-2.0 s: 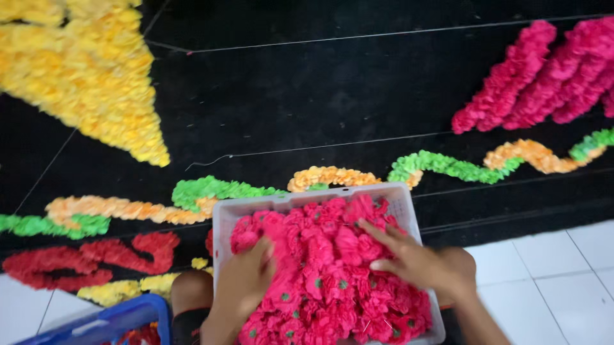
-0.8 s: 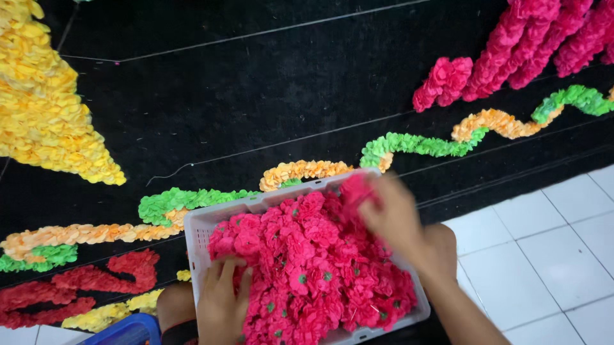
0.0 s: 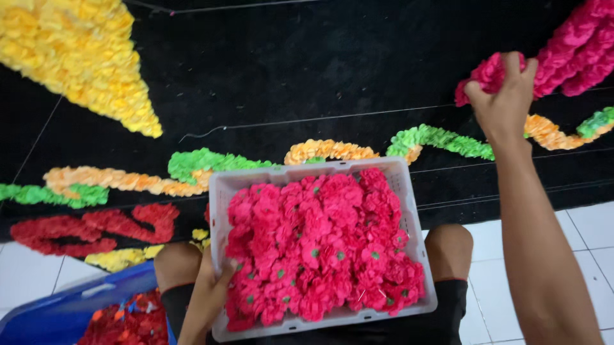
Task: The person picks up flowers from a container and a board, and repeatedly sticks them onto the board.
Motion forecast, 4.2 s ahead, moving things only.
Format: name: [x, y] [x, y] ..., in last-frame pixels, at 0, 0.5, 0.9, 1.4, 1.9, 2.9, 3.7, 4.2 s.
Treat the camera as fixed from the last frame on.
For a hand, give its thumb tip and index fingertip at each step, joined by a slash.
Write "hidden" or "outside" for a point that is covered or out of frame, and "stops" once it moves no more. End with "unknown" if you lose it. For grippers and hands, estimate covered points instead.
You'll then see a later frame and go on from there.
bunch of pink flowers: [494, 74] [406, 166] hidden hidden hidden hidden hidden hidden
pink fabric flower: hidden hidden hidden hidden [349, 204] [274, 132] [272, 122] [265, 113]
pink fabric flower: hidden hidden hidden hidden hidden [247, 192] [254, 175] [266, 159]
pink fabric flower: hidden hidden hidden hidden hidden [238, 199] [242, 188] [242, 176]
left hand: [233, 259]/[226, 234] [236, 259]/[224, 237] [234, 261]/[230, 251] [289, 228]/[290, 211] [270, 221]/[263, 213] [254, 202]/[254, 186] [262, 181]/[250, 179] [260, 163]/[259, 159]
right hand: [472, 84]/[496, 66] [402, 178]/[397, 160] [262, 249]/[260, 209] [323, 230]/[306, 229] [344, 207]/[352, 209] [276, 131]/[276, 126] [275, 120]/[278, 118] [267, 161]/[272, 162]

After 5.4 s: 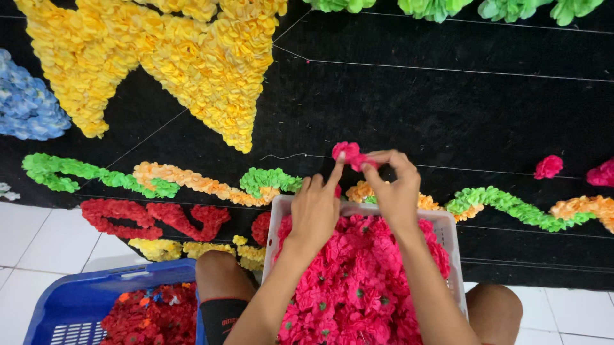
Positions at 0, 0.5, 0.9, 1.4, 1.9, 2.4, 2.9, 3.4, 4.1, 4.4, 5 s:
pink fabric flower: [364, 162] [350, 144] [350, 143] [348, 144] [348, 144] [325, 136] [329, 167] [357, 166] [351, 138] stops
pink fabric flower: [337, 192] [340, 189] [341, 186] [359, 168] [360, 150] [357, 162] [346, 142] [350, 145] stops
left hand: [334, 199]/[342, 158] [334, 196]/[344, 158] [336, 195]/[343, 154] [350, 182]/[356, 157] [345, 175]/[347, 147] [320, 137]/[318, 129] [326, 172]/[320, 167] [336, 187]/[346, 169] [332, 184]/[346, 150] [339, 184]/[354, 149] [383, 266]/[389, 253]
right hand: [362, 167]/[365, 162] [351, 142]/[355, 142] [350, 142]/[358, 140] [356, 173]/[360, 170] [364, 151]/[364, 145] [358, 165]/[356, 159] [347, 143]/[361, 142] [354, 168]/[359, 160] [350, 139]/[363, 138] [455, 164]/[458, 163] [550, 173]/[560, 178]

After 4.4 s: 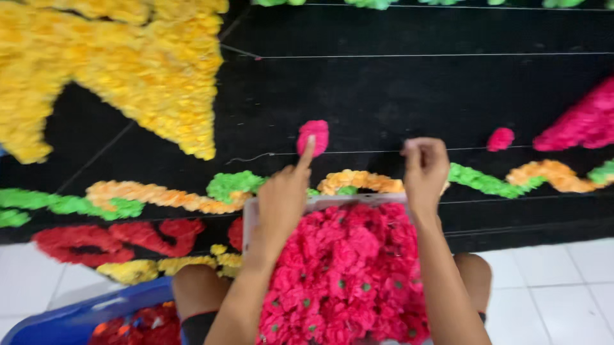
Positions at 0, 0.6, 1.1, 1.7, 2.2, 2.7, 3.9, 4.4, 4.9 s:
pink fabric flower: [500, 139] [490, 147] [384, 176] [301, 149] [312, 117] [312, 122] [312, 122] hidden hidden
pink fabric flower: hidden hidden hidden [291, 199] [304, 182] [334, 161] [316, 110] hidden hidden
pink fabric flower: hidden hidden hidden [278, 209] [286, 190] [275, 173] [318, 161] [320, 115] [317, 104]
pink fabric flower: hidden hidden hidden hidden hidden hidden [299, 159] [315, 169] [308, 159]
left hand: [304, 178]/[313, 141] [358, 251]/[361, 238] [386, 282]/[394, 265] [299, 201]/[289, 188] [308, 186]/[302, 169] [296, 168]/[290, 158] [306, 160]/[302, 150] [321, 179]/[319, 135] [309, 166]/[305, 142]
right hand: [411, 144]/[414, 143] [494, 142]/[503, 145] [373, 177]/[382, 165] [311, 156]/[313, 154] [312, 120]/[322, 119] [336, 153]/[335, 150] [314, 165]/[318, 159] [326, 122]/[325, 120] [317, 105]/[323, 107]

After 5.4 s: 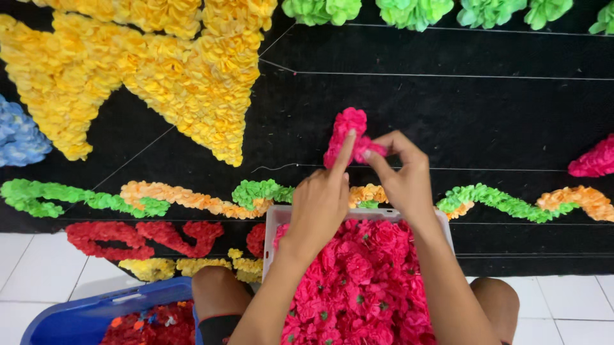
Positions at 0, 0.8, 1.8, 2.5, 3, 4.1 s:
pink fabric flower: [367, 149] [357, 116] [356, 112] hidden hidden hidden
pink fabric flower: hidden hidden [357, 244] [359, 113] [361, 111] [359, 106]
pink fabric flower: hidden hidden [344, 246] [328, 163] [330, 165] [325, 156]
left hand: [344, 179]/[351, 133] [348, 186]/[352, 164] [356, 254]/[350, 234] [334, 168]/[322, 149] [338, 171]/[323, 149] [325, 159]/[310, 142]
right hand: [362, 152]/[366, 146] [356, 117]/[368, 118] [363, 248]/[359, 243] [360, 116]/[366, 112] [357, 113]/[362, 109] [362, 110]/[361, 101]

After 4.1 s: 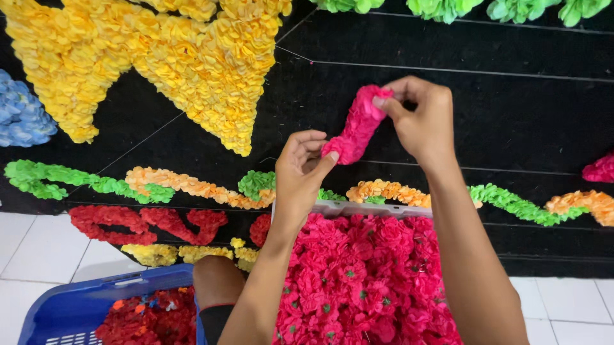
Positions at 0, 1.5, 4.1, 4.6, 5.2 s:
pink fabric flower: [337, 149] [387, 93] hidden hidden [389, 77]
left hand: [337, 153]/[322, 135] [354, 152]/[374, 114] unknown
right hand: [377, 103]/[377, 94] [389, 95]/[395, 92] unknown

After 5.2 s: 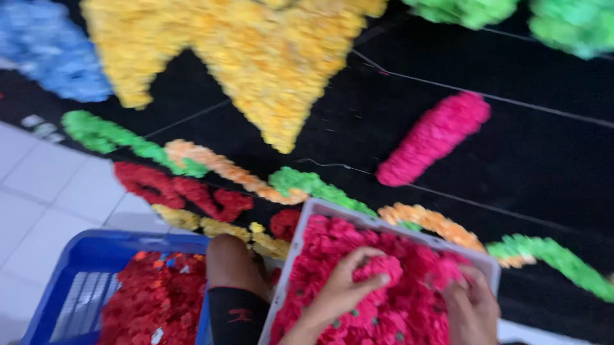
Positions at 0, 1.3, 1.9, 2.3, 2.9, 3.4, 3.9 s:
pink fabric flower: [445, 271] [430, 194] [437, 184] stops
pink fabric flower: hidden hidden hidden [425, 235] [434, 181] [441, 175] [441, 175]
pink fabric flower: hidden hidden hidden hidden hidden [395, 236] [449, 210]
small bunch of pink flowers: [380, 271] [378, 246] [385, 239] [381, 239] [373, 238] [373, 242] [354, 247]
left hand: [388, 276]/[386, 257] [383, 251]/[377, 233] [390, 242]/[388, 235] [390, 244]/[389, 234] [380, 241]/[378, 226] [391, 247]/[384, 228] [363, 248]/[359, 232]
right hand: [451, 280]/[453, 271] [436, 193]/[437, 192] [437, 191]/[449, 193] [429, 228]/[431, 236] [441, 187]/[441, 189] [406, 233]/[413, 239] [448, 216]/[451, 217]

